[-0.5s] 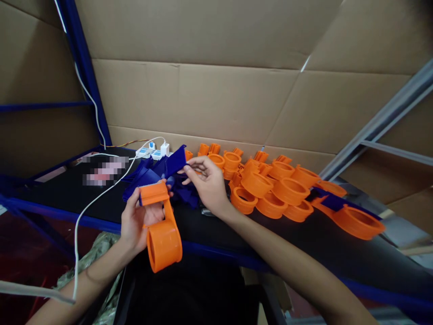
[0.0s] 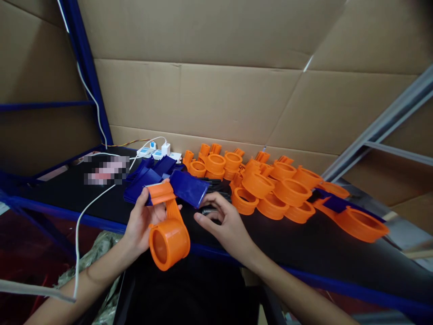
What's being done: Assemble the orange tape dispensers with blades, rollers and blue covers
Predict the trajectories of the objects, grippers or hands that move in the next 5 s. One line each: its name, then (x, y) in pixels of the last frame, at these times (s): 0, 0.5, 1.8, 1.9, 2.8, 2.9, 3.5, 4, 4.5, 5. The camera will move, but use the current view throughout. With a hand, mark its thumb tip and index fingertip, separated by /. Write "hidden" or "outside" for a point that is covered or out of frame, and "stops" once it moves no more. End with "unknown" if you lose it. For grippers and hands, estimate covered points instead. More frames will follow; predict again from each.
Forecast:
orange tape dispenser: (168, 229) (179, 237) (193, 242) (194, 240) (196, 229) (197, 231) (192, 231) (185, 230) (191, 236) (190, 235)
blue plastic cover: (189, 190) (196, 198) (214, 206) (217, 202) (207, 204) (206, 204) (201, 211) (202, 230) (204, 223) (203, 223)
left hand: (148, 186)/(167, 180) (171, 198)/(178, 190) (187, 200)/(187, 191) (185, 201)/(186, 190) (175, 217)/(169, 189) (179, 224)/(168, 191) (187, 224)/(167, 191) (188, 230)/(171, 190) (187, 223)/(177, 186) (184, 218)/(180, 190)
right hand: (198, 213)/(201, 202) (195, 205)/(187, 183) (219, 207)/(219, 174) (223, 197)/(220, 176) (223, 194)/(216, 200) (220, 195)/(213, 199) (213, 199)/(202, 198) (194, 261)/(193, 214) (197, 236)/(196, 203) (198, 234)/(200, 203)

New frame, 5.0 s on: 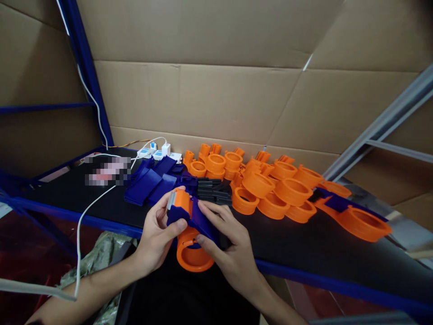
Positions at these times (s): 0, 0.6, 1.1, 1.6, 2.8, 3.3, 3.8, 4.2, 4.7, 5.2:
orange tape dispenser: (189, 235) (191, 242) (195, 255) (194, 255) (192, 236) (239, 232) (350, 222) (337, 218) stops
blue plastic cover: (203, 222) (211, 250) (215, 256) (212, 254) (207, 231) (268, 219) (345, 203) (336, 200) stops
orange tape dispenser with blue cover: (357, 220) (357, 220) (357, 220) (357, 220) (357, 220) (357, 220) (367, 217) (372, 216) (367, 216) (364, 217)
left hand: (184, 217)/(180, 190) (203, 273)/(193, 209) (210, 297)/(199, 222) (207, 299)/(203, 226) (191, 240)/(180, 196) (198, 228)/(201, 206) (210, 259)/(215, 240) (210, 255)/(213, 242) (211, 245)/(216, 245) (210, 243)/(216, 246)
right hand: (198, 233)/(199, 202) (209, 226)/(209, 220) (213, 235)/(212, 232) (210, 230)/(210, 231) (211, 254)/(210, 224) unknown

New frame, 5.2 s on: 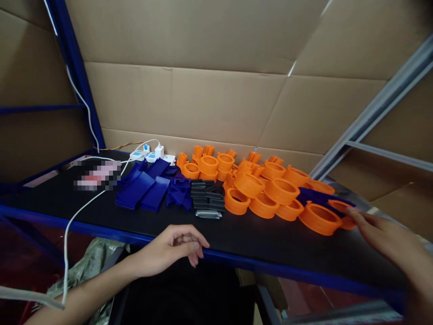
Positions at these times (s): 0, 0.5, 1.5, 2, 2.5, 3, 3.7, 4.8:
orange tape dispenser: (281, 190) (281, 189) (171, 254) (185, 258) (189, 268) (187, 268) (176, 271) (187, 258)
serrated metal blade: hidden hidden hidden (208, 208) (196, 214) (200, 213) (191, 212) (182, 202)
left hand: (202, 244)/(208, 247) (203, 244)/(208, 246) (171, 200)/(181, 202) (190, 228)/(192, 208) (197, 233)/(200, 224) (197, 233)/(203, 222) (188, 218)/(196, 218) (187, 214)/(190, 208)
right hand: (347, 205)/(346, 211) (282, 191)/(283, 188) (212, 214)/(208, 215) (212, 210)/(210, 209) (200, 216)/(199, 217) (206, 214)/(204, 215) (203, 201)/(196, 195) (204, 209)/(199, 205)

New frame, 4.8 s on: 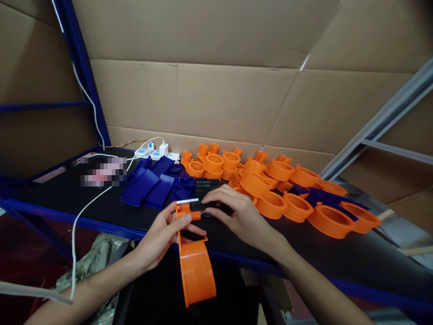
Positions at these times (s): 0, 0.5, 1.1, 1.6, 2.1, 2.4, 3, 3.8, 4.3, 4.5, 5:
orange tape dispenser: (194, 258) (193, 262) (175, 262) (170, 262) (173, 250) (171, 251) (165, 255) (175, 258) (175, 264) (177, 266) (181, 267)
serrated metal blade: (187, 200) (187, 205) (179, 201) (177, 201) (167, 194) (167, 194) (170, 194) (176, 201) (178, 203) (178, 204) (177, 208)
black roller: (198, 207) (186, 212) (180, 207) (178, 207) (172, 199) (172, 199) (174, 200) (180, 206) (177, 209) (178, 211) (177, 216)
small blue side cap: hidden hidden hidden hidden (186, 195) (190, 204) (193, 206) (192, 207) (191, 214) (190, 216) (191, 221)
left hand: (193, 213)/(195, 207) (193, 216)/(196, 211) (180, 207)/(189, 213) (175, 205)/(192, 219) (167, 200)/(184, 200) (167, 199)/(185, 202) (168, 199)/(186, 208) (179, 205)/(182, 210) (185, 214)/(184, 210) (186, 215)/(183, 213) (187, 222)/(186, 210)
right hand: (209, 209)/(205, 204) (201, 216)/(194, 214) (202, 198)/(194, 193) (182, 175)/(179, 175) (186, 197)/(179, 189) (191, 209)/(182, 192) (194, 213)/(187, 193) (194, 216)/(186, 198) (196, 222)/(189, 206) (198, 225)/(190, 206) (200, 228)/(190, 211)

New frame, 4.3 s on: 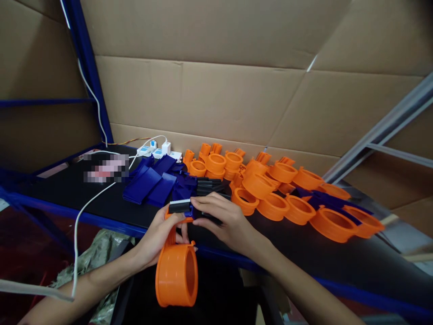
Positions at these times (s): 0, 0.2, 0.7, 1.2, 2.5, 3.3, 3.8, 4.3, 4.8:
orange tape dispenser: (176, 262) (178, 264) (182, 265) (196, 271) (160, 271) (169, 251) (193, 228) (197, 232) (198, 235)
serrated metal blade: (180, 201) (180, 203) (179, 207) (182, 201) (185, 216) (168, 191) hidden hidden hidden
small blue side cap: (194, 213) (193, 215) (193, 220) (199, 215) (160, 218) (153, 206) (169, 203) (173, 208) (175, 209)
blue plastic cover: hidden hidden hidden hidden hidden (179, 161) (198, 204) (200, 206) (201, 209)
left hand: (187, 213)/(185, 209) (187, 214)/(185, 211) (189, 221)/(188, 209) (177, 214)/(191, 201) (168, 209)/(197, 207) (151, 197)/(182, 197) (169, 199)/(172, 185) (175, 204)/(178, 194) (177, 208)/(178, 196)
right hand: (198, 221)/(191, 205) (200, 224)/(192, 205) (202, 227)/(193, 210) (213, 234)/(205, 218) (150, 194)/(147, 197) (188, 153)/(183, 145) (185, 215)/(181, 181) (187, 212)/(183, 188) (190, 215)/(185, 190)

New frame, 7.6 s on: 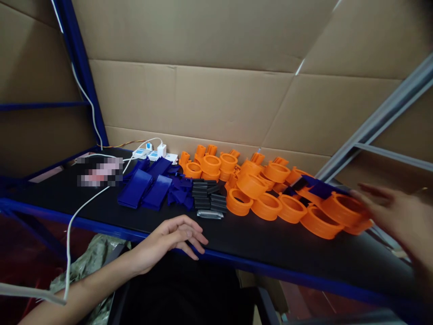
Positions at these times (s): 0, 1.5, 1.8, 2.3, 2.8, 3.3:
orange tape dispenser: (251, 181) (173, 258) (174, 258) (182, 263) (176, 258) (183, 254)
serrated metal blade: hidden hidden (207, 211) (195, 210) (186, 202) (184, 201)
left hand: (193, 230)/(201, 231) (181, 211)/(188, 209) (183, 212)/(190, 211) (192, 222)/(196, 215) (184, 210)/(189, 208) (184, 210)/(187, 207)

